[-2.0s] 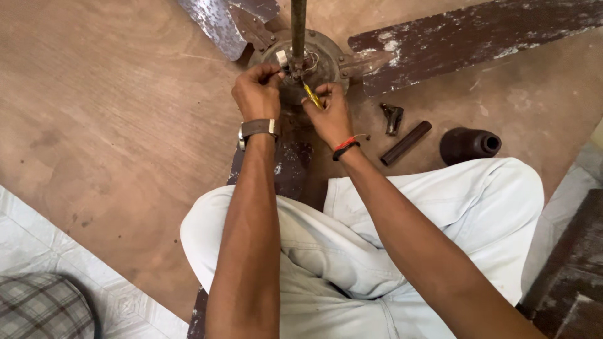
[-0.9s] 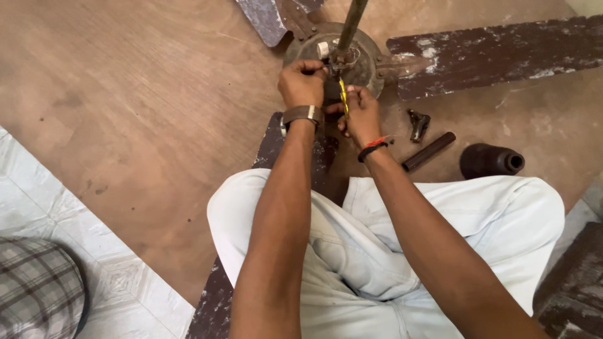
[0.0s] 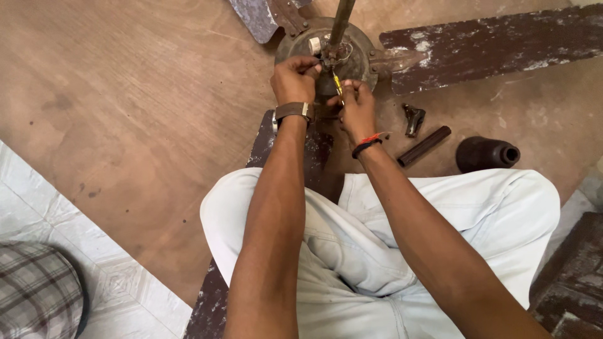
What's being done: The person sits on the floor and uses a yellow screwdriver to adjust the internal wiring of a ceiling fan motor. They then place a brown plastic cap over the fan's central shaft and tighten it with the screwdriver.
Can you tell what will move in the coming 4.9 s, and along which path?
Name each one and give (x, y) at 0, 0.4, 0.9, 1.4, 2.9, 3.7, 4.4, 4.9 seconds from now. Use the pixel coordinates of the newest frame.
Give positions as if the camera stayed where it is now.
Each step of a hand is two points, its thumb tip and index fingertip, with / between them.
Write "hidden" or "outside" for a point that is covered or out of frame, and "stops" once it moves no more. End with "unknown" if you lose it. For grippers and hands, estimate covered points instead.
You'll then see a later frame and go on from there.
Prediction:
right hand: (345, 84)/(341, 86) (341, 93)/(345, 85) (337, 91)/(341, 85) (336, 94)/(345, 85) (344, 83)/(332, 90) (339, 87)/(348, 84) (349, 83)/(341, 87) (335, 91)/(342, 83)

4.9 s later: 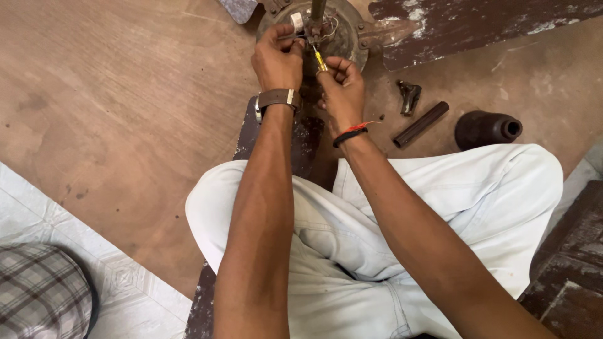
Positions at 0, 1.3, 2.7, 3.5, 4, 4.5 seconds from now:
right hand: (321, 72)/(328, 62) (325, 67)/(338, 61) (331, 65)/(331, 64) (323, 59)/(326, 62) (327, 50)/(321, 63) (331, 52)/(325, 59)

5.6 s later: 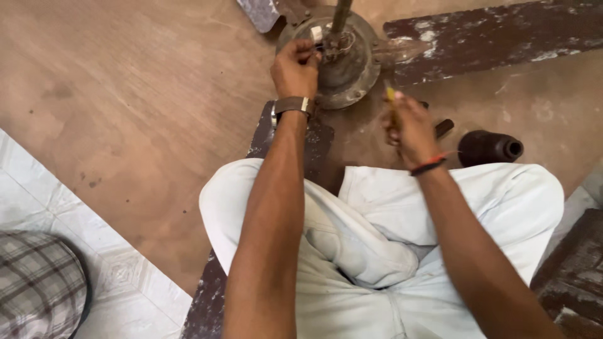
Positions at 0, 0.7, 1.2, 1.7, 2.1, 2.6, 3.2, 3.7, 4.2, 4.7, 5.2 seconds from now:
yellow screwdriver: (391, 96) (488, 112) (504, 121) (514, 120) (525, 129) (521, 115) (503, 103) (512, 103) (523, 102) (508, 115) (490, 109)
short brown tube: (441, 130) (441, 130) (441, 130) (441, 130) (441, 130) (441, 130) (441, 130) (441, 130) (443, 141) (421, 109) outside
left hand: (316, 53)/(309, 44) (313, 65)/(302, 48) (328, 77)/(319, 64) (397, 77)/(385, 63) (454, 96)/(442, 84) (395, 150)/(386, 133) (371, 143)/(363, 129) (431, 152)/(425, 137) (434, 150)/(440, 135) (445, 117)/(420, 97) outside
right hand: (399, 96)/(384, 100) (489, 117)/(481, 120) (487, 133)/(507, 124) (492, 137)/(521, 125) (500, 142)/(533, 133) (493, 128)/(523, 122) (486, 114)/(509, 106) (494, 110)/(509, 106) (512, 104)/(522, 100) (503, 110)/(509, 111) (484, 107)/(487, 114)

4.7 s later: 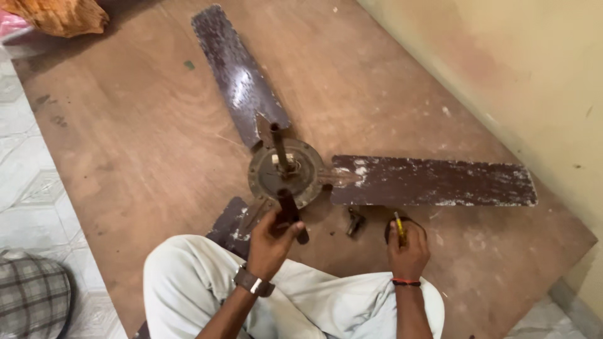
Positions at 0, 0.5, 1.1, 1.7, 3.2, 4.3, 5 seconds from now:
yellow screwdriver: (400, 229) (396, 220) (409, 226) (422, 227) (348, 222) (392, 233) (389, 224)
brown plastic cap: (401, 231) (401, 231) (401, 231) (406, 230) (316, 216) (259, 127) (275, 119)
short brown tube: (293, 217) (243, 111) (272, 113) (270, 151) (270, 151) hidden hidden
left hand: (303, 226)/(294, 208) (255, 127)/(243, 104) (279, 131)/(267, 113) (264, 177)/(256, 163) (278, 242)/(252, 202) (283, 149)/(237, 95) (295, 136)/(256, 93)
right hand: (395, 224)/(403, 225) (389, 218)/(397, 224) (401, 222)/(408, 224) (396, 230)/(430, 220) (311, 232)/(352, 180) (382, 226)/(389, 228) (375, 218)/(381, 220)

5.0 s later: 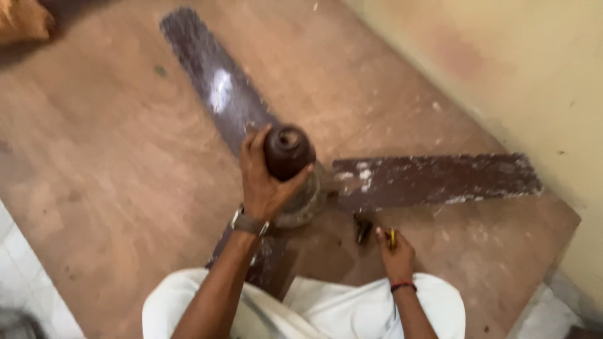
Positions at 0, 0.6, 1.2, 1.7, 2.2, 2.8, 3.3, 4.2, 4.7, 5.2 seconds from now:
yellow screwdriver: (393, 238) (398, 239) (400, 237) (398, 236) (399, 237) (399, 236) (392, 238) (320, 147) (294, 158) (295, 159)
brown plastic cap: (288, 153) (283, 155) (288, 159) (287, 164) (287, 166) (287, 165) (286, 164) (281, 167) (270, 165) (271, 163)
left hand: (308, 167)/(267, 125) (304, 169)/(262, 128) (303, 180)/(271, 132) (301, 183)/(272, 138) (300, 184)/(272, 139) (300, 182)/(271, 140) (298, 183)/(269, 142) (292, 185)/(260, 145) (284, 184)/(258, 146) (285, 184)/(256, 142)
right hand: (379, 234)/(383, 234) (384, 231)/(384, 234) (386, 231)/(385, 233) (384, 230)/(384, 233) (385, 230)/(384, 233) (385, 230)/(384, 233) (398, 230)/(389, 231) (310, 145)/(311, 140) (269, 168)/(276, 141) (275, 165)/(279, 140)

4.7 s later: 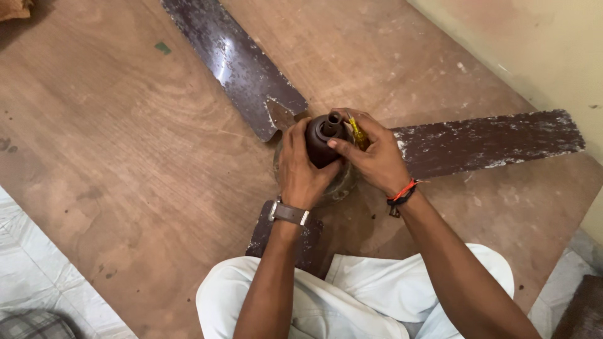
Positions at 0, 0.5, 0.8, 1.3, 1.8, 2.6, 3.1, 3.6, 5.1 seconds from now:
yellow screwdriver: (356, 131) (356, 132) (354, 132) (357, 135) (361, 147) (414, 208) (414, 205) (410, 205) (346, 150)
brown plastic cap: (326, 140) (326, 138) (325, 138) (328, 139) (328, 143) (337, 161) (338, 160) (336, 159) (333, 164)
left hand: (338, 160)/(308, 118) (338, 159)/(307, 114) (338, 158)/(306, 115) (339, 160)/(309, 116) (336, 161)/(315, 115) (352, 152)/(333, 133) (349, 165)/(326, 131) (345, 167)/(327, 135) (346, 141)/(333, 120)
right hand: (329, 144)/(333, 112) (333, 140)/(336, 111) (332, 140)/(334, 112) (333, 141)/(338, 115) (338, 149)/(347, 119) (404, 203)/(400, 206) (405, 203)/(400, 205) (399, 203)/(396, 203) (323, 179)/(345, 138)

